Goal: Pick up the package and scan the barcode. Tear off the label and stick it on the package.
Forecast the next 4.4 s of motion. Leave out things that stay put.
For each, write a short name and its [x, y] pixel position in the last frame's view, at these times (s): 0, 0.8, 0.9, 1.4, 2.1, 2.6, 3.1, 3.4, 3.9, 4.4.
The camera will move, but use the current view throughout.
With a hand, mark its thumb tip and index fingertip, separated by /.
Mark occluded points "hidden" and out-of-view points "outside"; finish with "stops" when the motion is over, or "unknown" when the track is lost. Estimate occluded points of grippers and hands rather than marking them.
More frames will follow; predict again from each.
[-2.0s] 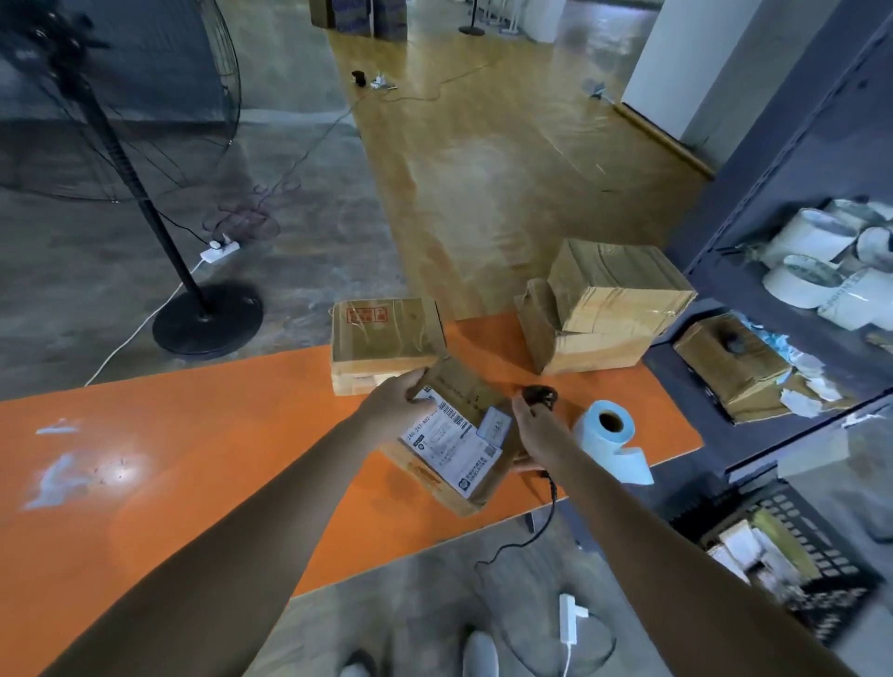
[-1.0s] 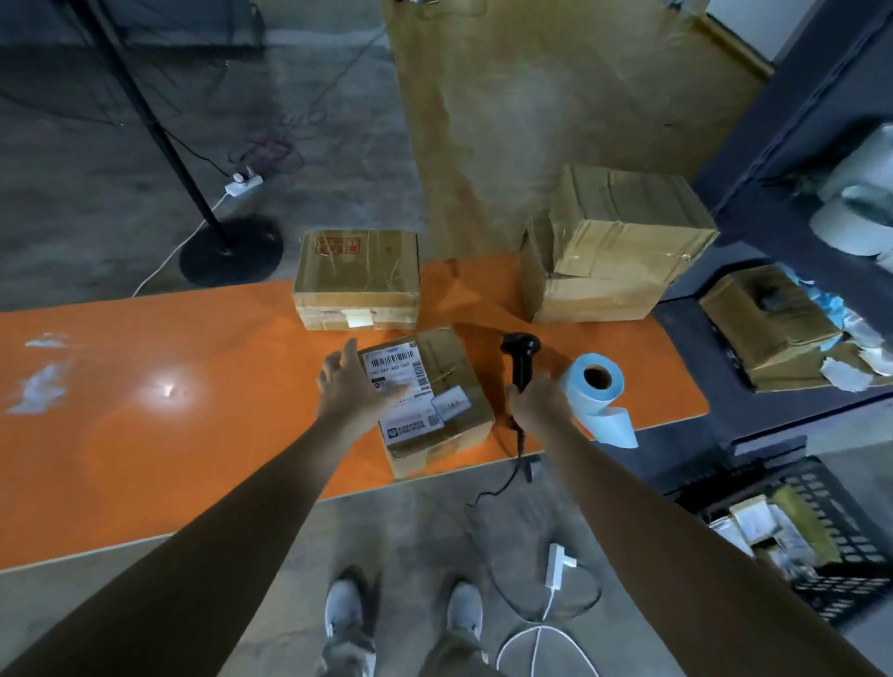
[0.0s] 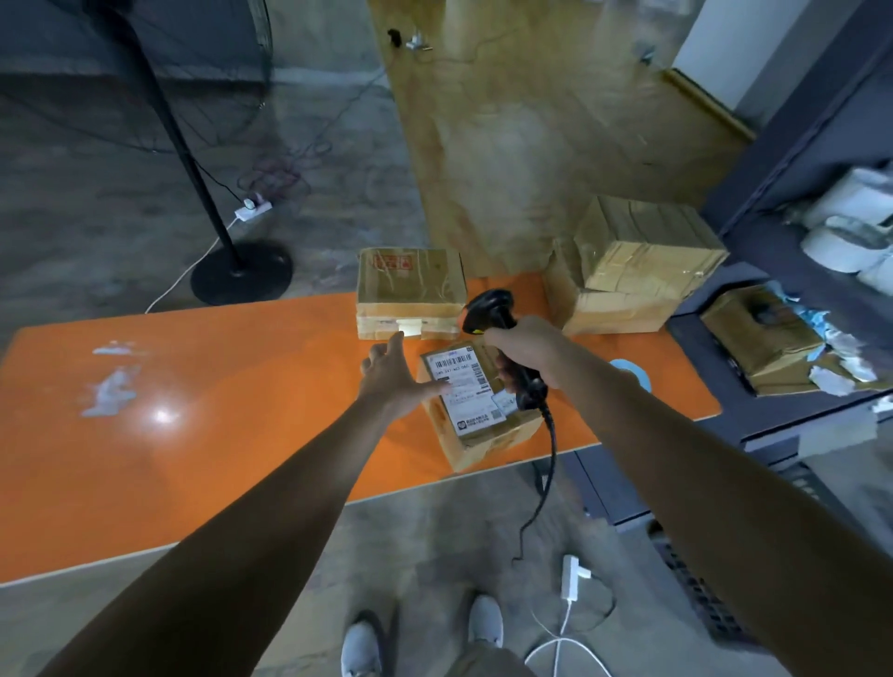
small cardboard box with large shipping label: [477, 399] [465, 405] [465, 405] [470, 403] [489, 398] [497, 398] stops
black corded barcode scanner: [505, 342] [492, 359] [492, 359] [504, 362] [538, 350] [559, 374] [568, 388] stops
blue label roll: [628, 377] [628, 377] [628, 377] [628, 377] [628, 377] [628, 377] [628, 377] [627, 377] [615, 380] [599, 313]
left hand: [444, 381]/[395, 336] [447, 386]/[400, 327] [448, 386]/[402, 328] [455, 389]/[411, 329] [480, 379]/[428, 324] [526, 369]/[485, 314] [571, 378]/[536, 320] [595, 383]/[565, 326] [593, 383]/[563, 330] [594, 334]/[583, 298]
right hand: [488, 347]/[494, 358] [477, 365]/[483, 374] [474, 364]/[484, 375] [490, 369]/[496, 377] [521, 357]/[531, 360] [546, 381]/[560, 386] [591, 362]/[593, 355] [589, 387]/[608, 355] [628, 387]/[614, 347] [608, 340]/[618, 274]

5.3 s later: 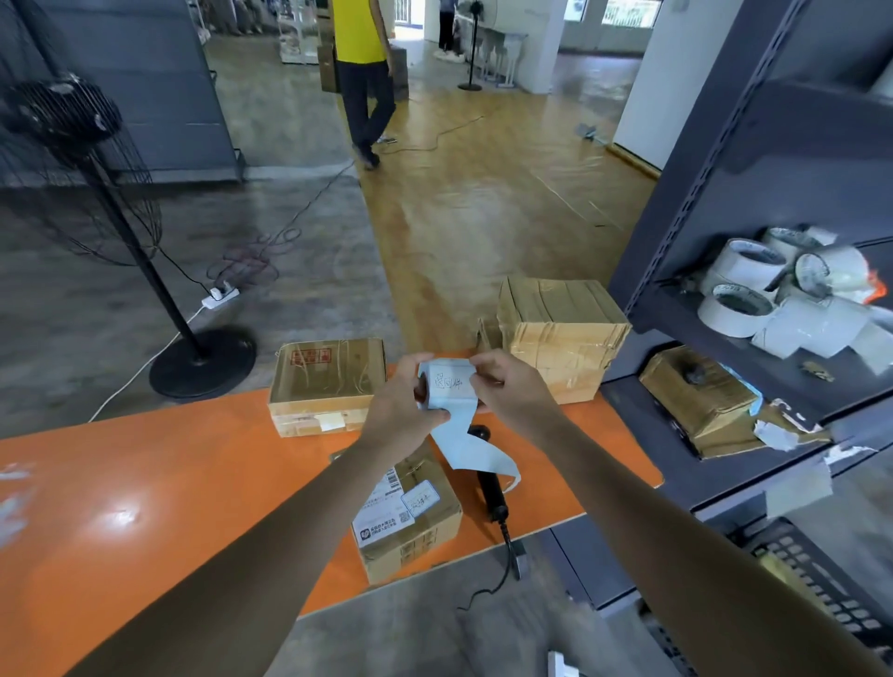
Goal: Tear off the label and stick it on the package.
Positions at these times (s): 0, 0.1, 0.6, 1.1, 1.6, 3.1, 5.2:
small cardboard box with large shipping label: [400, 510] [400, 510] [400, 510] [400, 510] [400, 510] [400, 510] [396, 492]
blue label roll: [448, 385] [450, 386] [456, 391] [461, 407] [476, 414] [550, 451] [550, 451]
white handwritten label: [448, 380] [450, 380] [457, 385] [461, 392] [471, 389] [467, 425] [420, 494]
left hand: [446, 415]/[433, 356] [446, 415]/[433, 357] [454, 417]/[442, 357] [455, 422]/[442, 379] [446, 392]/[447, 393] [438, 436]/[450, 434] [380, 515]/[383, 483]
right hand: [474, 378]/[468, 366] [476, 377]/[472, 368] [482, 378]/[481, 374] [487, 378]/[483, 385] [488, 418]/[487, 372] [503, 415]/[499, 422] [432, 471]/[448, 480]

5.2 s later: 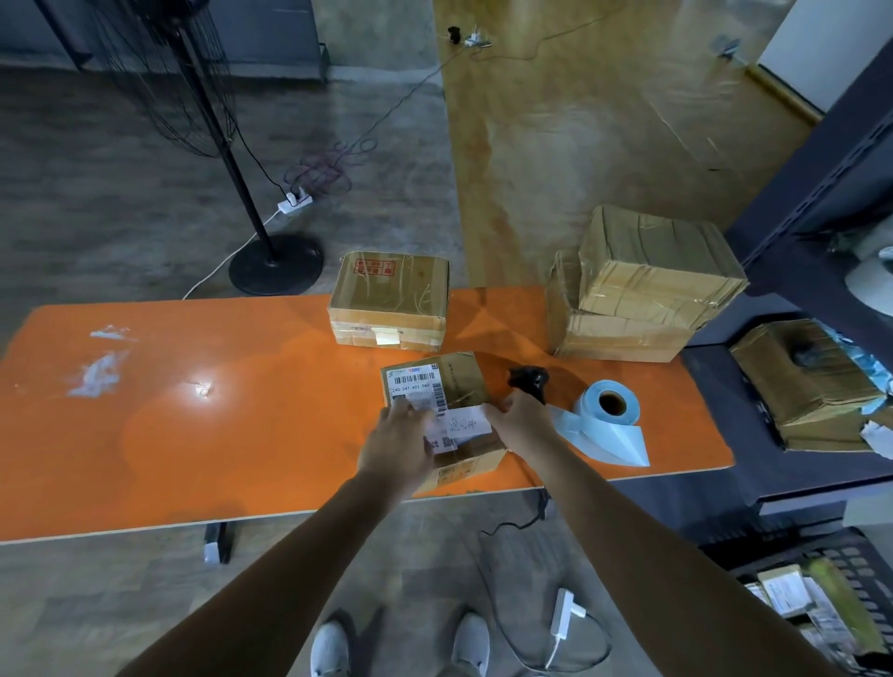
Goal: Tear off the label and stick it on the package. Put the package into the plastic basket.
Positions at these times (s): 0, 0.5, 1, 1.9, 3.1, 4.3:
small cardboard box with large shipping label: [444, 416] [452, 400] [596, 555] hidden outside [871, 674]
white handwritten label: [467, 423] [479, 415] [643, 624] hidden outside outside
right hand: [482, 403]/[497, 415] [507, 377]/[505, 388] [701, 577]/[685, 567] unknown

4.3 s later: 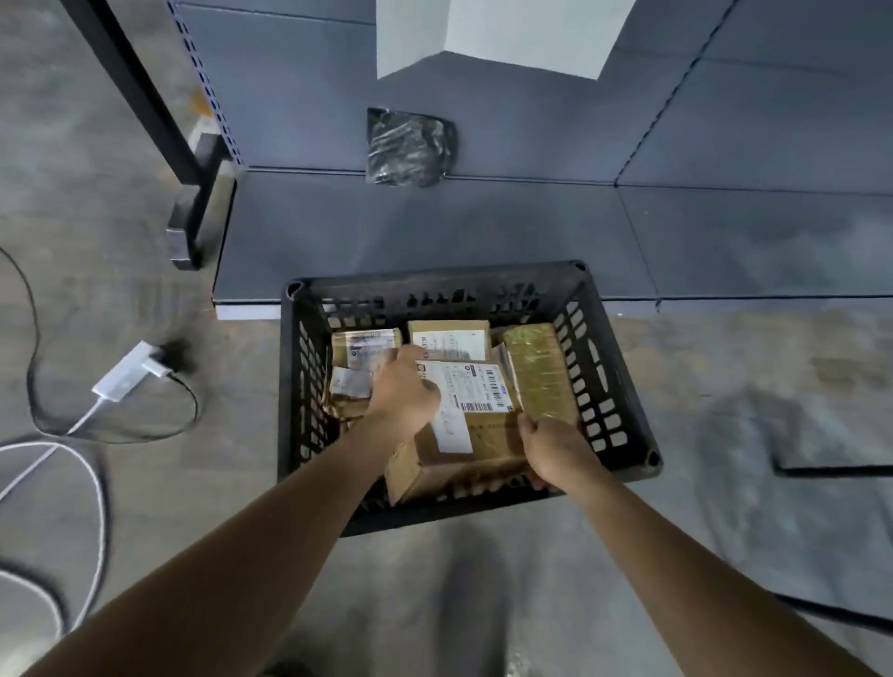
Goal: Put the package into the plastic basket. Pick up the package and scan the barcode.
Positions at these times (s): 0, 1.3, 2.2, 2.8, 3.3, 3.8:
white handwritten label: [451, 429] [444, 449] [444, 449] hidden hidden hidden
left hand: [421, 389]/[423, 345] [405, 293]/[361, 156] unknown
right hand: [520, 408]/[527, 457] [555, 234]/[597, 184] unknown

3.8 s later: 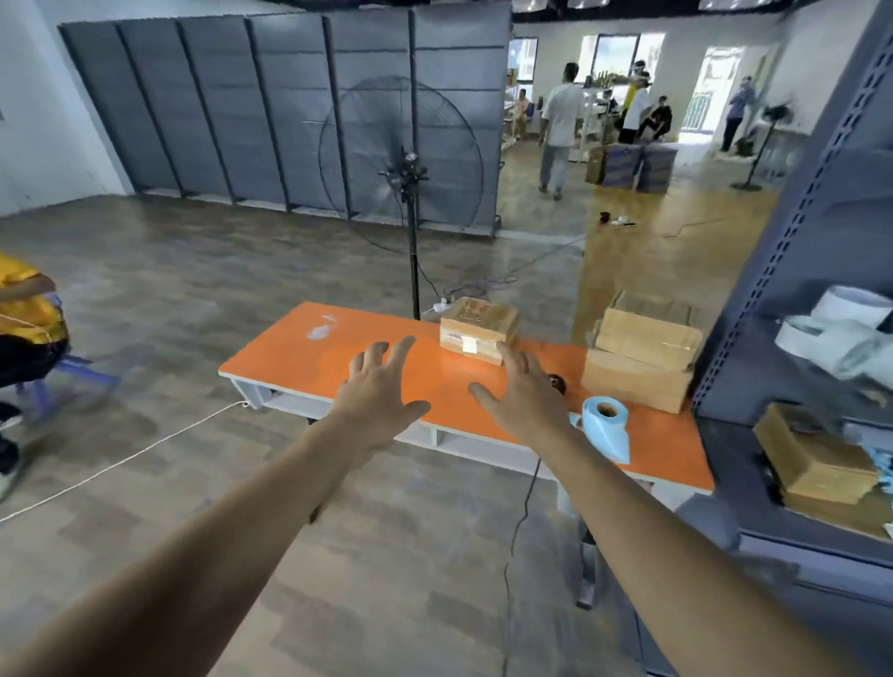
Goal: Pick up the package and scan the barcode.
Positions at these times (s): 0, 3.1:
left hand: [428, 400]/[407, 330] [461, 343]/[464, 318]
right hand: [472, 382]/[501, 341] [498, 330]/[524, 326]

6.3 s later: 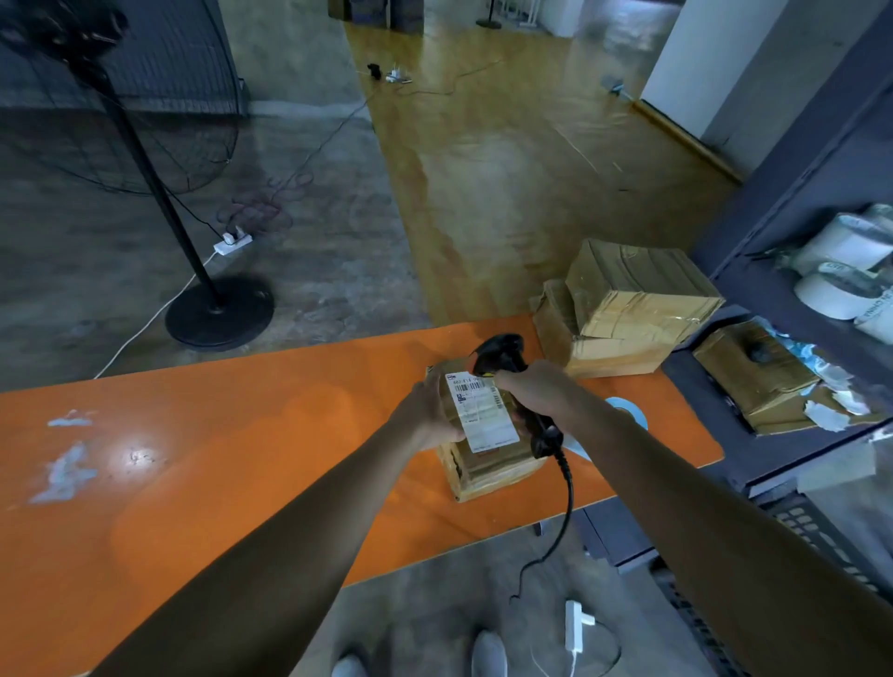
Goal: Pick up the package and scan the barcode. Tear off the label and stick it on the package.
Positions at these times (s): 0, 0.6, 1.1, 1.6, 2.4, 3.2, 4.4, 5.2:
black corded barcode scanner: [518, 388] [521, 391] [544, 389] [563, 419] [564, 436] stops
blue label roll: [624, 417] [624, 417] [624, 417] [624, 417] [626, 416] [620, 390] [542, 345] [552, 354]
right hand: [499, 385]/[510, 401] [504, 392]/[512, 401] [527, 388]/[538, 395] [548, 416]/[560, 429] [591, 419]/[611, 400] [618, 394]/[620, 358] [556, 336]/[550, 325] [567, 326]/[566, 334]

